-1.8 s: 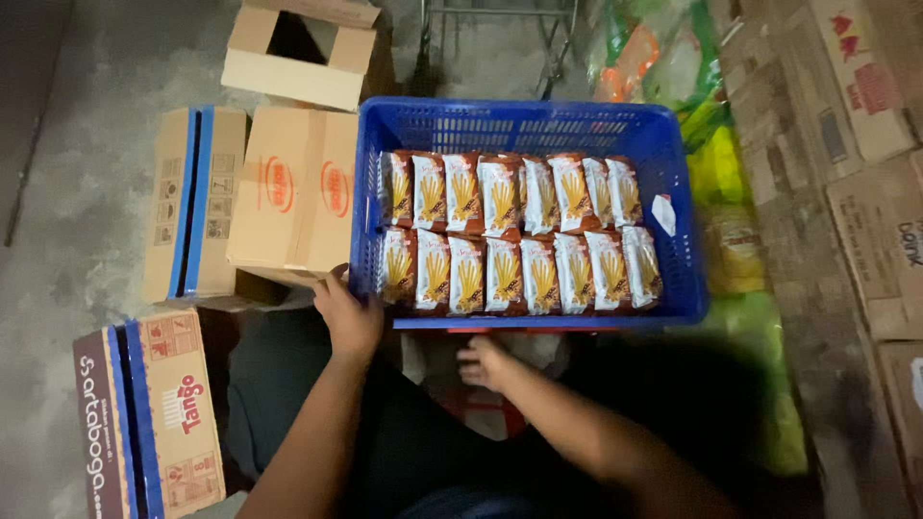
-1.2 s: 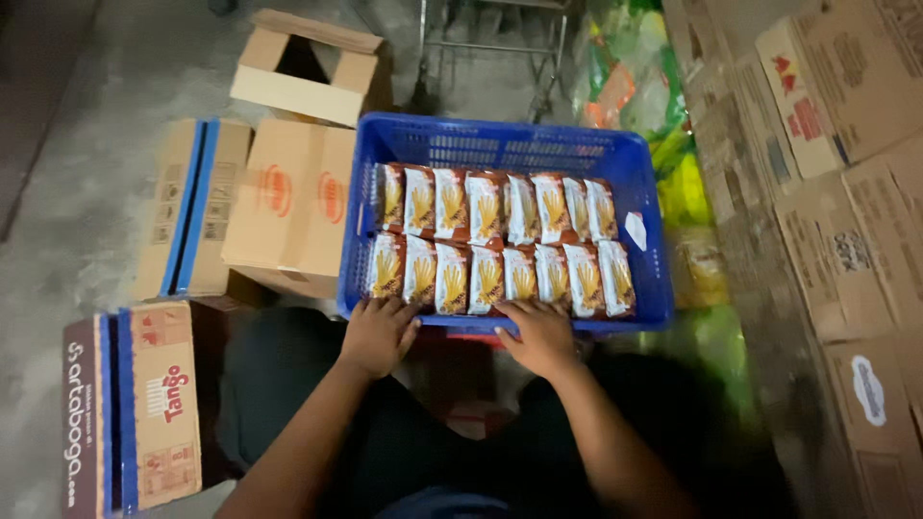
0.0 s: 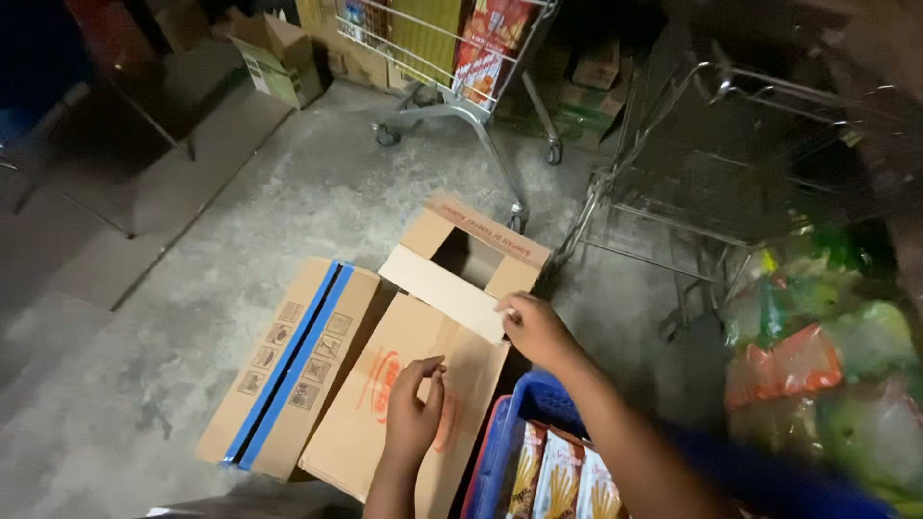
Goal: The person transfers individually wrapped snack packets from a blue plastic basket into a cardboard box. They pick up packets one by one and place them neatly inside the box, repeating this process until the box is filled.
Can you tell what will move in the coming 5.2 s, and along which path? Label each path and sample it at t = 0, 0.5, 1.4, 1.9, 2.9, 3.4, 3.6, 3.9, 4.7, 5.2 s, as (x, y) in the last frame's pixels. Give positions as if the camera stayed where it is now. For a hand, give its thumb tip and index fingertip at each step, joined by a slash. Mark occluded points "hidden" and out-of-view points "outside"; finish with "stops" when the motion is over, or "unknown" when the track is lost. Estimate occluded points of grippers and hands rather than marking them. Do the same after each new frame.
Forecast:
open cardboard box: (466, 268) (469, 270) (411, 342) (411, 421) (396, 443) stops
sealed carton with orange logo: (404, 407) (404, 407) (404, 407) (404, 407) (369, 383) (358, 399) (358, 399) (363, 399) (352, 391) (343, 417)
left hand: (437, 381)/(445, 369) (431, 368)/(437, 350) (373, 415)/(364, 397) outside (322, 468)/(303, 445) (307, 494)/(306, 489) (307, 501)/(305, 501) (317, 518)/(303, 518) (339, 502)/(307, 460) (310, 500)/(303, 496)
right hand: (508, 323)/(496, 321) (484, 324)/(485, 293) (517, 351)/(508, 358) (419, 479)/(414, 440) (399, 494)/(426, 501) outside outside outside outside outside

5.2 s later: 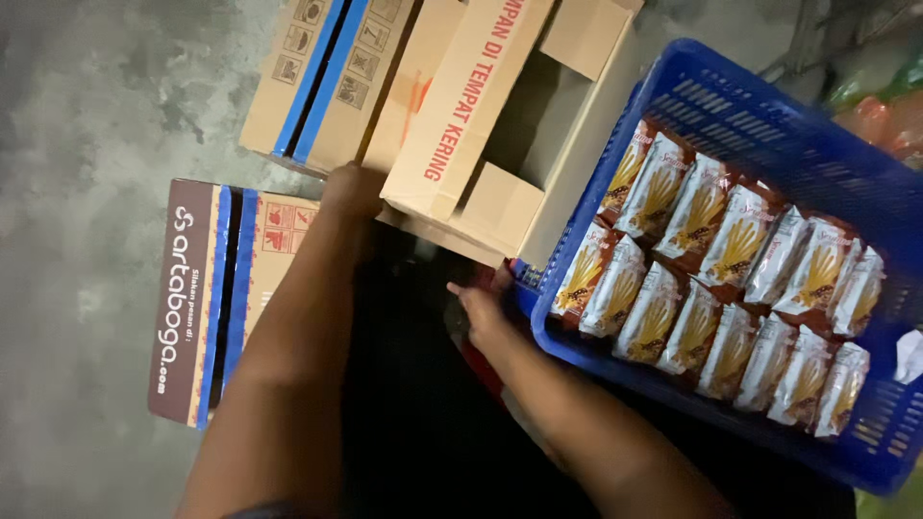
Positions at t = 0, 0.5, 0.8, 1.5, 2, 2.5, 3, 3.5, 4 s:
open cardboard box: (512, 123) (512, 123) (518, 107) (523, 137) (516, 176) (519, 149) (523, 160) (513, 158) (533, 144)
left hand: (380, 196)/(371, 193) (326, 137)/(325, 108) (525, 257)/(537, 234) (452, 205)/(419, 163) (427, 229)/(426, 190) (424, 221)/(409, 194) (439, 201)/(435, 182) (440, 195)/(431, 180) (434, 177)/(409, 174)
right hand: (452, 296)/(458, 275) (451, 325)/(432, 304) (518, 259)/(530, 194) (525, 261)/(539, 231) (475, 376)/(479, 335) (491, 294)/(477, 273) (535, 169)/(531, 138) (570, 81)/(592, 23) (607, 126)/(632, 50)

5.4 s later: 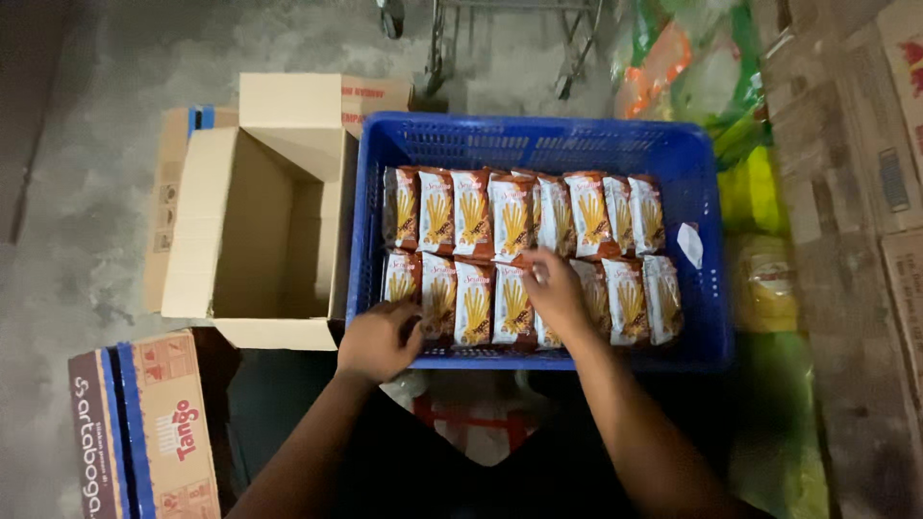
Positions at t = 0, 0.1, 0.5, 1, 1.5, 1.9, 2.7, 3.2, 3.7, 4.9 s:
open cardboard box: (274, 223) (274, 223) (274, 223) (247, 228) (211, 216) (187, 211) (128, 200) (249, 229) (413, 324) (413, 324)
white and brown snack packet: (512, 216) (512, 220) (511, 237) (473, 256) (314, 272) (324, 314) (301, 306) (300, 316) stops
white and brown snack packet: (662, 300) (662, 300) (662, 300) (662, 300) (662, 300) (662, 300) (662, 300) (662, 300) (662, 300) (565, 297)
left hand: (426, 335)/(423, 320) (424, 333)/(422, 320) (416, 326)/(415, 321) (233, 327)/(206, 308) (217, 324)/(206, 308) (231, 326)/(217, 312) (236, 328)/(216, 317) (248, 328)/(215, 305) (470, 372)/(465, 362) (411, 392)/(411, 379)
right hand: (523, 286)/(524, 269) (516, 260)/(528, 240) (521, 266)/(525, 273) (484, 271)/(486, 264) (320, 257)/(325, 262) (331, 302)/(334, 302) (287, 291)/(270, 289) (470, 335)/(453, 338) (625, 362)/(615, 355) (600, 306)/(602, 301)

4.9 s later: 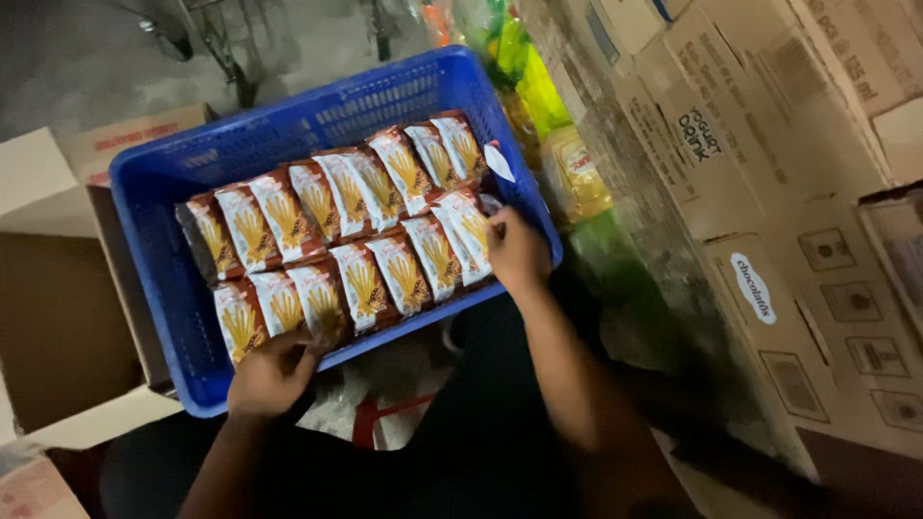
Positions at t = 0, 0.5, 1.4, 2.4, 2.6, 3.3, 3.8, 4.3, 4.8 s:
open cardboard box: (65, 310) outside outside (17, 251) (33, 247) (90, 229) (128, 237) stops
white and brown snack packet: (466, 234) (468, 245) (226, 274) (215, 298) (211, 298) (211, 287) (189, 286) stops
white and brown snack packet: (528, 220) (528, 220) (528, 220) (528, 220) (528, 220) (528, 220) (528, 220) (528, 220) (516, 242)
left hand: (315, 360)/(314, 347) (137, 355)/(49, 360) (108, 352)/(78, 340) (121, 353)/(82, 343) (120, 353)/(82, 343) (120, 350)/(86, 336) (126, 360)/(66, 347) (321, 331)/(319, 320) (347, 319)/(347, 307)
right hand: (491, 236)/(495, 230) (471, 257)/(475, 247) (188, 265)/(198, 267) (205, 306)/(223, 292) (208, 311)/(217, 305) (173, 308)/(199, 296) (367, 284)/(365, 280) (543, 269)/(540, 265) (511, 245)/(535, 244)

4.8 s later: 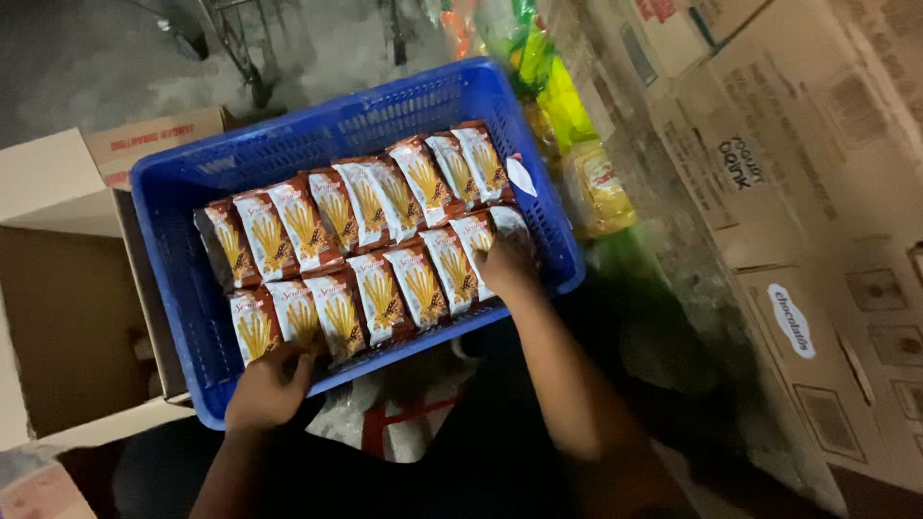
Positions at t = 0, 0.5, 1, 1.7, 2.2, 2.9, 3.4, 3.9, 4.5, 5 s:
open cardboard box: (79, 317) (79, 317) (79, 309) (91, 303) (92, 303) (98, 306) (94, 301) (91, 304) (86, 311) (86, 311)
white and brown snack packet: (479, 252) (444, 268) (265, 341) (113, 317) (167, 309) (151, 322) (196, 306) (171, 313) (146, 324) (146, 324)
left hand: (311, 360)/(313, 348) (266, 393)/(261, 384) (76, 452)/outside (62, 435)/(31, 423) (71, 438)/(36, 425) (85, 441)/(45, 426) (81, 441)/(44, 426) (87, 442)/(50, 424) (92, 432)/(30, 434) (304, 407)/(303, 399)
right hand: (474, 256)/(499, 251) (452, 272)/(459, 255) (258, 339)/(253, 300) (117, 305)/(108, 305) (169, 308)/(181, 294) (156, 378)/(182, 369) (199, 333)/(188, 309) (161, 332)/(150, 297) (271, 302)/(253, 292) (471, 286)/(467, 285)

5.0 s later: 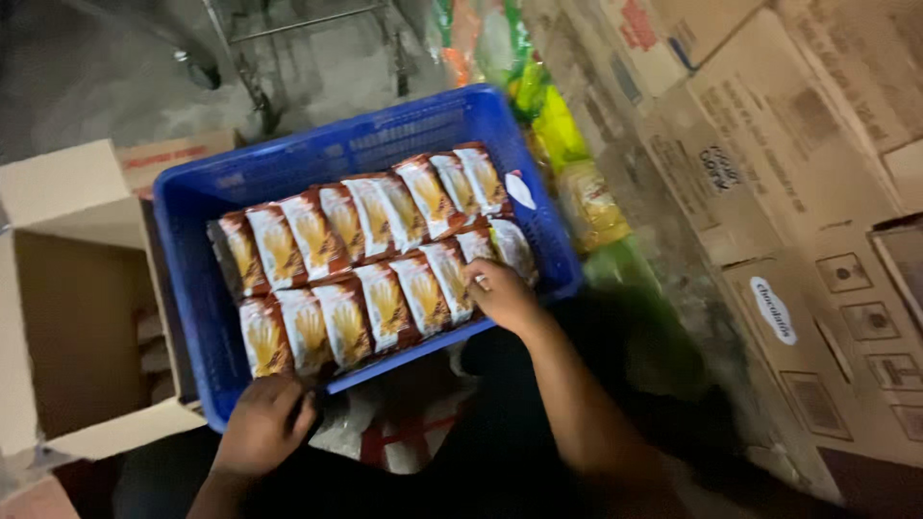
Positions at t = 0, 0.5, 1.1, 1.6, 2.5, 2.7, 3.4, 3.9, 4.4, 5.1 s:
open cardboard box: (87, 317) (87, 317) (87, 317) (87, 317) (108, 315) (113, 317) (118, 307) (124, 305) stops
white and brown snack packet: (513, 249) (511, 238) (507, 238) (491, 232) (129, 267) (57, 275) (217, 289) (201, 281) (159, 290) (186, 289)
left hand: (308, 405)/(307, 397) (324, 380)/(325, 379) (319, 385)/(324, 372) (321, 382)/(323, 375) (94, 429)/(18, 427) (93, 430)/(32, 420) (94, 430)/(44, 412) (90, 432)/(47, 413) stops
right hand: (470, 289)/(466, 288) (513, 259)/(522, 238) (481, 268)/(490, 241) (489, 236)/(486, 222) (120, 281)/(119, 249) (70, 284)/(45, 260) (198, 286)/(205, 283) (189, 292)/(204, 283) (130, 330)/(145, 304) (152, 324)/(155, 310)

